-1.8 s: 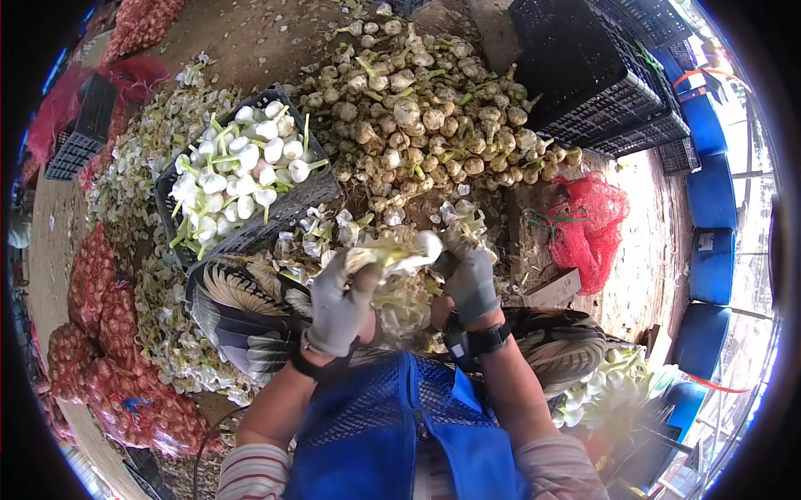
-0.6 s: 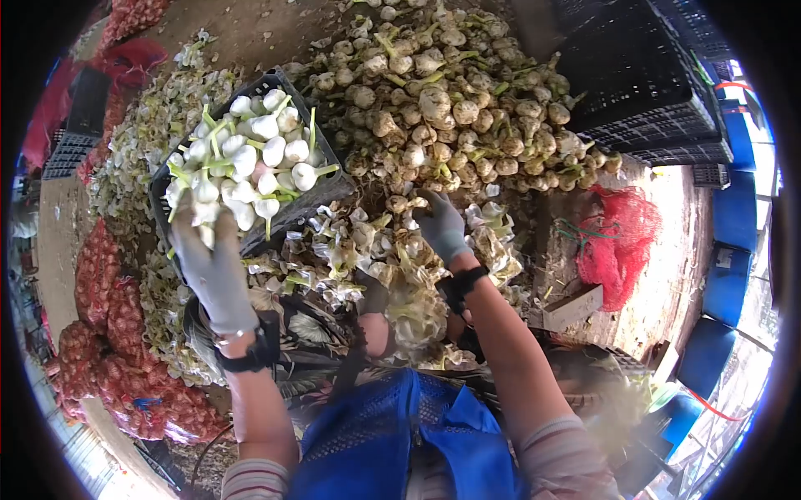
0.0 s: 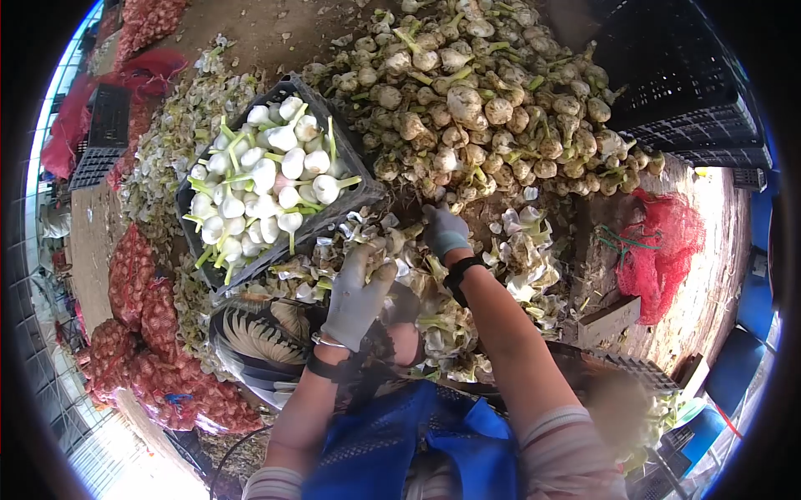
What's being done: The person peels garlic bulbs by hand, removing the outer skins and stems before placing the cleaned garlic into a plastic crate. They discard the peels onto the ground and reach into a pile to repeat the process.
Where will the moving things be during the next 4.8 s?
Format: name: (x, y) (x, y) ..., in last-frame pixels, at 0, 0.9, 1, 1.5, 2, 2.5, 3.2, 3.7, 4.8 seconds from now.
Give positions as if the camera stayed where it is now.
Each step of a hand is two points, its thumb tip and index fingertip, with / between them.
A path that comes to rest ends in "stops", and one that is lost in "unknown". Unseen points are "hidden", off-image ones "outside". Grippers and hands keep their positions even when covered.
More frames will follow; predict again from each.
garlic bulb with stem: (390, 241) (421, 318) (420, 329) (410, 341) (414, 372) (449, 335) (446, 338) (496, 292) (450, 331)
left hand: (389, 268)/(380, 244) (424, 342)/(421, 297) (428, 353)/(422, 304) (421, 364)/(417, 316) (418, 391)/(439, 347) (385, 339)/(405, 331) (415, 345)/(426, 323) (407, 359)/(396, 348) (426, 339)/(437, 317)
right hand: (431, 229)/(423, 208) (446, 315)/(441, 302) (446, 324)/(438, 311) (445, 348)/(434, 333) (443, 340)/(437, 316) (491, 305)/(484, 300) (477, 331)/(474, 319) (527, 287)/(513, 282) (489, 324)/(480, 318)

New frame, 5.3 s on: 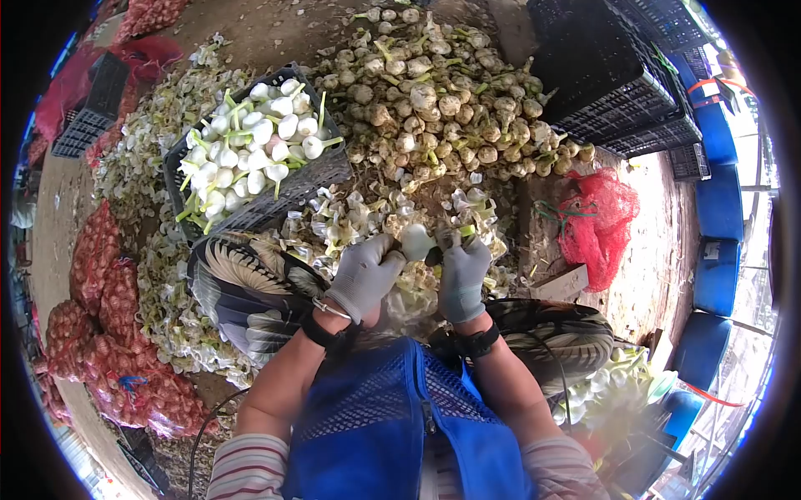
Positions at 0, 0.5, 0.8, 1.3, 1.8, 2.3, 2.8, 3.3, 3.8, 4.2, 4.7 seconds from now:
garlic bulb with stem: (416, 241) (415, 239) (418, 241) (310, 198) hidden hidden hidden hidden hidden hidden hidden
garlic bulb with stem: hidden hidden hidden hidden hidden hidden hidden hidden (391, 208) (398, 222) (390, 244)
left hand: (400, 256)/(393, 251) (403, 251)/(399, 255) (366, 230)/(379, 232) (322, 208)/(298, 181) (185, 178)/(177, 169) (375, 242)/(386, 220) (381, 190)/(389, 191) (404, 200)/(389, 183) (406, 221)/(393, 197) (407, 231)/(402, 202) (384, 214)/(408, 244)
right hand: (448, 225)/(438, 228) (442, 230)/(425, 232) (441, 230)/(416, 224) (438, 210)/(425, 206) (451, 219)/(447, 216) (394, 264)/(382, 232) (437, 189)/(432, 185) (420, 175)/(413, 180) (425, 212)/(415, 209) (425, 222)/(419, 219) (417, 231)/(409, 215)

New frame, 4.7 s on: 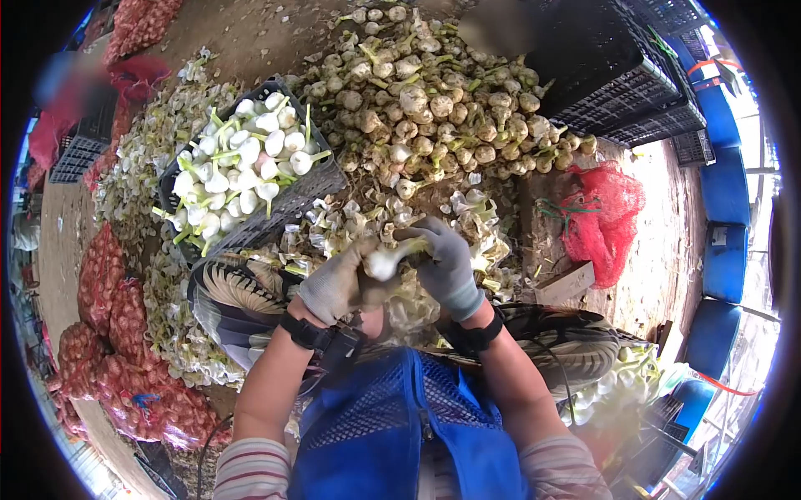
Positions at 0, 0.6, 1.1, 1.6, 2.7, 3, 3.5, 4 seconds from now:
garlic bulb with stem: (380, 264) (404, 260) (402, 245) (413, 250) (431, 240) (423, 240) hidden hidden
pale garlic bulb: (399, 152) (399, 152) (399, 152) (399, 152) (399, 152) (399, 152) (400, 152) (379, 206)
left hand: (371, 235)/(400, 263) (380, 254)/(387, 246) (400, 250)/(401, 240) (388, 258)/(386, 243) (392, 263)/(382, 230) (383, 244)/(373, 228) (259, 170)/(285, 166) (391, 219)/(374, 189)
right hand: (408, 249)/(398, 233) (430, 249)/(423, 235) (419, 262)/(412, 247) (437, 243)/(432, 237) (451, 236)/(430, 232) (442, 225)/(434, 228) (416, 160)/(418, 141) (410, 186)/(401, 186)

